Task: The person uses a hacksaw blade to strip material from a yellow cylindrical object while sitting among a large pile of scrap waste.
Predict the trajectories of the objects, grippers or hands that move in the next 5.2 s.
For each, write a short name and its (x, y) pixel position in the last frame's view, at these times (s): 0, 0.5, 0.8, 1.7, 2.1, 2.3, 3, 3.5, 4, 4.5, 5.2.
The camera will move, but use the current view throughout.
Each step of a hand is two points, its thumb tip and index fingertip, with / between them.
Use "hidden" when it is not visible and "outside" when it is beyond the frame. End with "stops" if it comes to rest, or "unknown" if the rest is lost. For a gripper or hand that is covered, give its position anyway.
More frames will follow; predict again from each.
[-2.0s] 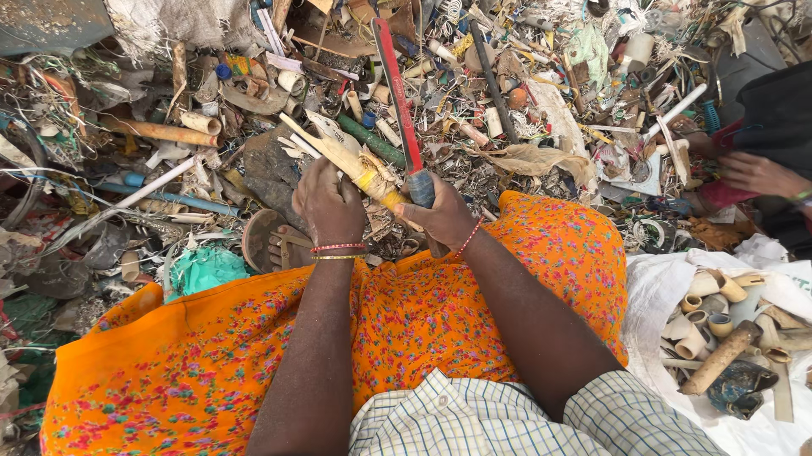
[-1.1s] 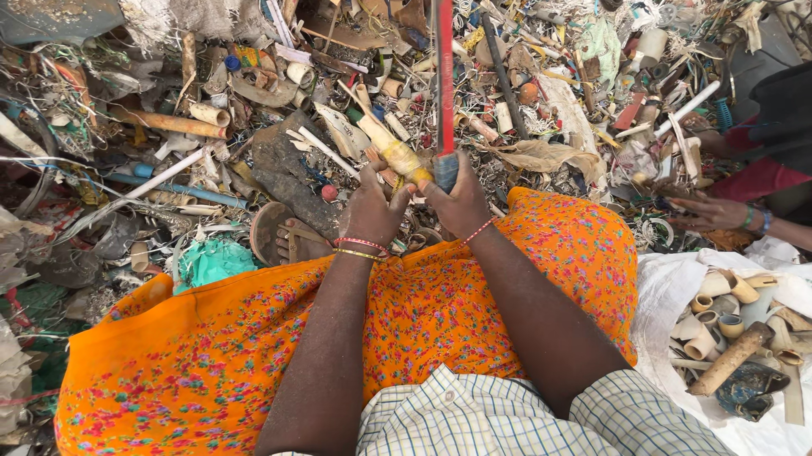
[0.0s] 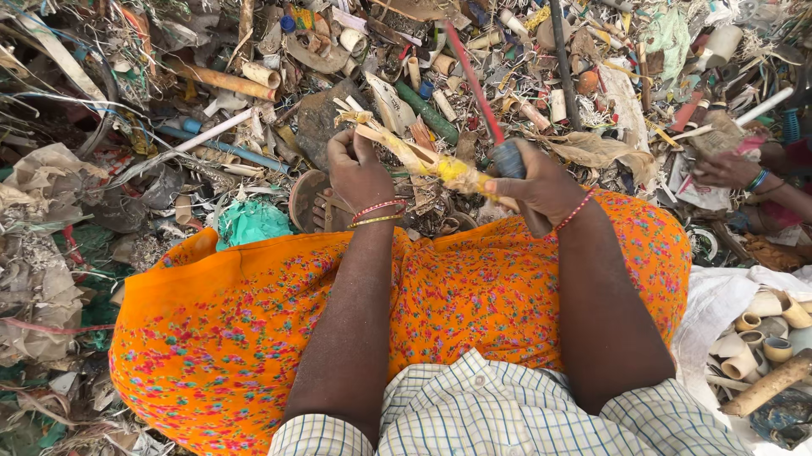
red hacksaw blade with taped handle: (495, 129) (565, 106) (611, 90) (474, 159) (458, 112) (454, 126) (480, 118) (536, 96) (550, 88) (509, 105) (523, 101)
broken cream pipe with yellow tape: (438, 165) (500, 154) (529, 98) (430, 154) (398, 138) (420, 142) (458, 125) (514, 118) (501, 121) (472, 128) (474, 124)
left hand: (359, 130)/(358, 138) (391, 130)/(389, 124) (415, 136)/(411, 127) (412, 139)/(422, 119) (434, 145)/(400, 169) (426, 138)/(423, 155) (451, 152)/(438, 164) (391, 140)/(386, 154) (460, 150)/(437, 126) (457, 152)/(451, 145) (455, 146)/(451, 134)
right hand: (486, 186)/(491, 154) (543, 181)/(560, 142) (558, 134)/(592, 108) (469, 167)/(454, 166) (442, 196)/(462, 163) (431, 192)/(455, 160) (448, 183)/(475, 147) (522, 159)/(513, 123) (488, 155)/(520, 112) (458, 171)/(497, 139) (471, 165)/(497, 137)

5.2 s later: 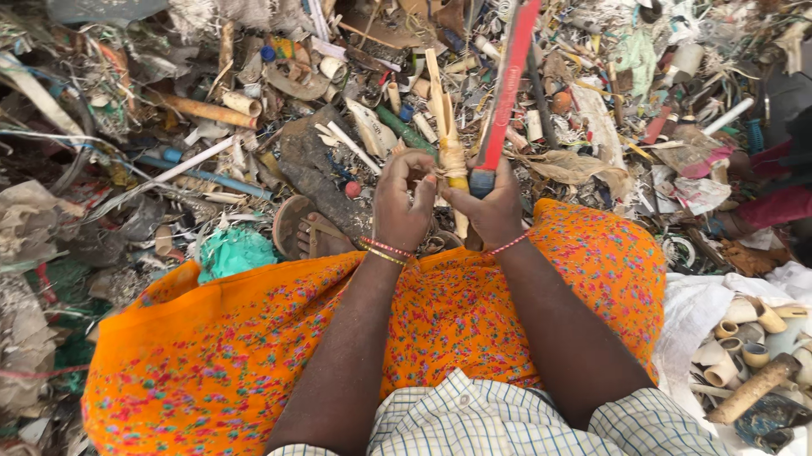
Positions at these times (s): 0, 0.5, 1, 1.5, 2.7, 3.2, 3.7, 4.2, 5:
red hacksaw blade with taped handle: (496, 127) (452, 136) (479, 146) (496, 139) (470, 213) (465, 221) (443, 218) (465, 214) (454, 216)
broken cream pipe with yellow tape: (450, 149) (444, 163) (448, 179) (458, 158) (441, 199) (440, 191) (429, 180) (471, 164) (462, 169)
left hand: (433, 172)/(429, 159) (438, 192)/(431, 191) (427, 183)/(430, 190) (452, 185)/(438, 161) (439, 182)/(429, 170) (438, 185)/(436, 167) (417, 178)/(412, 164) (448, 192)/(437, 190) (436, 199)/(428, 192)
right hand: (450, 188)/(473, 161) (442, 203)/(462, 172) (463, 202)/(457, 170) (459, 193)/(470, 158) (474, 269)/(482, 230) (466, 269)/(472, 228) (440, 279)/(455, 233) (462, 268)/(478, 219) (454, 263)/(471, 213)

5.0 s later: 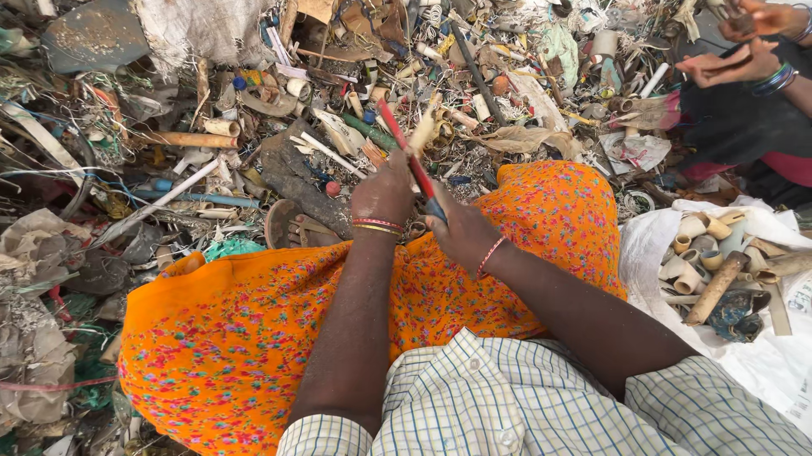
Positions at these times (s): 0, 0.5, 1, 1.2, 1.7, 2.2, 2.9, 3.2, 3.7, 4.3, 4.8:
red hacksaw blade with taped handle: (421, 177) (426, 199) (458, 131) (483, 122) (498, 113) (570, 69) (636, 99) (555, 82) (484, 106) (428, 115) (439, 112)
broken cream pipe with yellow tape: (421, 139) (424, 172) (416, 128) (443, 147) (452, 152) (472, 138) (542, 113) (482, 125) (409, 131) (437, 167) (437, 149)
left hand: (404, 170)/(396, 165) (383, 169)/(379, 158) (386, 158)/(380, 158) (405, 168)/(408, 152) (425, 194)/(418, 189) (366, 176)/(358, 175) (343, 210)/(317, 201) (399, 159)/(377, 135) (414, 158)/(403, 151) (417, 162)/(448, 185) (426, 173)/(420, 166)
right hand: (429, 218)/(436, 173) (431, 233)/(438, 192) (421, 158)/(435, 159) (450, 133)/(456, 141) (488, 117)/(476, 109) (506, 105)/(526, 88) (592, 86)/(593, 80) (524, 95)/(522, 87) (453, 135)/(483, 102) (461, 127)/(436, 133) (421, 155)/(426, 154)

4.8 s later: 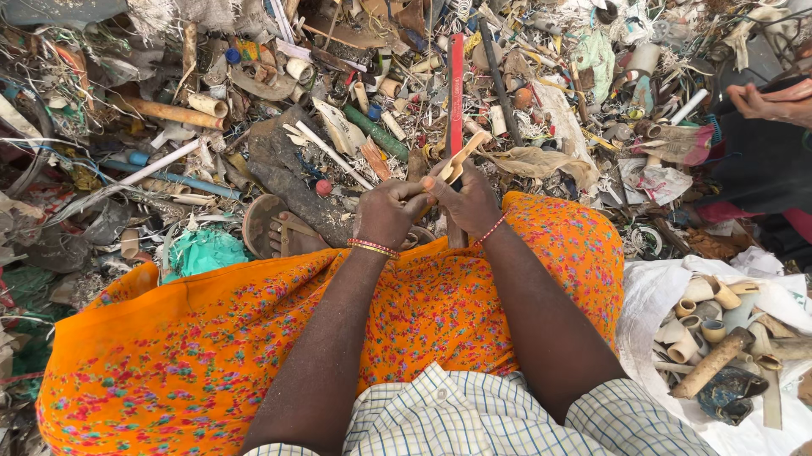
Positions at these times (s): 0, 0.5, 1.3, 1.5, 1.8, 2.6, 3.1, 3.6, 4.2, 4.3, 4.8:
red hacksaw blade with taped handle: (455, 133) (474, 128) (443, 137) (429, 141) (411, 149) (451, 145) (438, 136) (434, 151) (483, 110) (480, 110) (461, 119)
broken cream pipe with yellow tape: (447, 174) (447, 172) (443, 196) (438, 206) (441, 219) (449, 186) (441, 201) (443, 223) (465, 186) (464, 190) (448, 183)
left hand: (430, 199)/(424, 188) (430, 195)/(422, 195) (430, 198)/(419, 183) (436, 213)/(423, 187) (440, 225)/(431, 224) (435, 204)/(426, 211) (427, 189)/(414, 191) (453, 213)/(436, 217) (409, 187)/(407, 179) (417, 191)/(415, 183) (436, 202)/(429, 187)
right hand: (427, 180)/(433, 176) (431, 167)/(443, 168) (434, 172)/(433, 176) (422, 187)/(425, 191) (426, 198)/(426, 200) (443, 160)/(442, 170) (434, 176)/(431, 177) (429, 180)/(430, 187) (480, 153)/(482, 150) (477, 156)/(472, 155) (430, 165)/(441, 170)

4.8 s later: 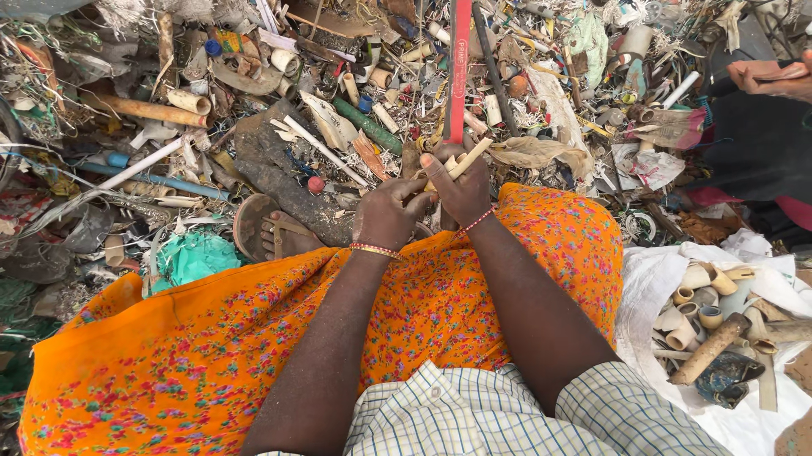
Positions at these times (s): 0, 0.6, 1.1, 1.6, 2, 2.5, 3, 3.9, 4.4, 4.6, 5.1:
red hacksaw blade with taped handle: (457, 111) (447, 128) (426, 143) (454, 108) (430, 106) (427, 116) (463, 121) (427, 133) (416, 142) (448, 128) (432, 129)
broken cream pipe with yellow tape: (444, 177) (442, 185) (439, 204) (445, 167) (423, 186) (431, 180) (448, 171) (429, 177) (432, 186) (439, 171) (433, 178)
left hand: (432, 197)/(424, 182) (431, 201)/(425, 197) (436, 206)/(430, 200) (433, 188)/(417, 181) (406, 187)/(398, 187) (410, 196)/(397, 194) (434, 201)/(411, 199) (422, 207)/(418, 216) (431, 206)/(423, 228) (435, 204)/(417, 212) (426, 209)/(418, 213)
right hand: (425, 160)/(436, 164) (426, 154)/(439, 178) (435, 152)/(428, 171) (425, 150)/(434, 162) (397, 184)/(415, 176) (403, 175)/(420, 179) (441, 144)/(445, 157) (399, 176)/(417, 179) (408, 174)/(421, 191) (415, 157)/(432, 173) (404, 176)/(432, 171)

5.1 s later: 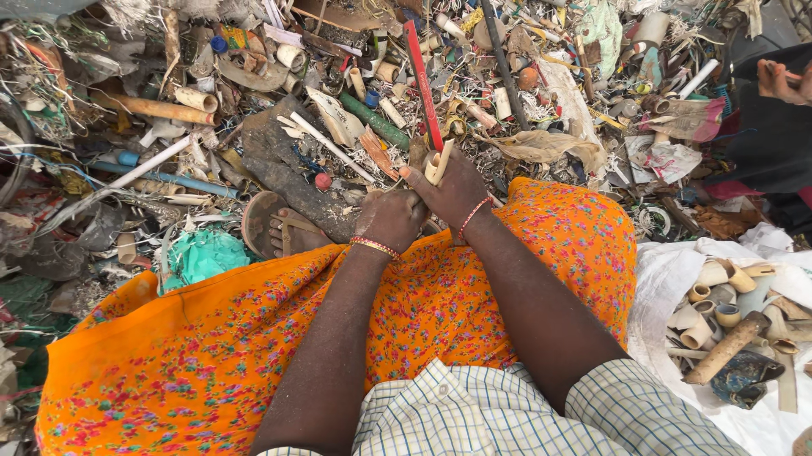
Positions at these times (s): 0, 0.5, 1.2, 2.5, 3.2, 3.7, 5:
red hacksaw blade with taped handle: (431, 124) (415, 139) (467, 127) (452, 122) (448, 121) (440, 121) (452, 127)
broken cream pipe with yellow tape: (433, 175) (434, 179) (454, 160) (449, 141) (447, 149) (447, 148) (457, 145)
left hand: (426, 206)/(418, 210) (433, 209)/(425, 219) (437, 197)/(416, 183) (427, 188)/(419, 164) (428, 198)/(419, 194) (427, 198)/(415, 192) (418, 183)/(413, 164)
right hand: (403, 172)/(432, 168) (410, 181)/(427, 191) (453, 118)/(449, 134) (455, 129)/(441, 135) (448, 135)/(437, 138) (452, 132)/(437, 148) (442, 132)/(442, 142)

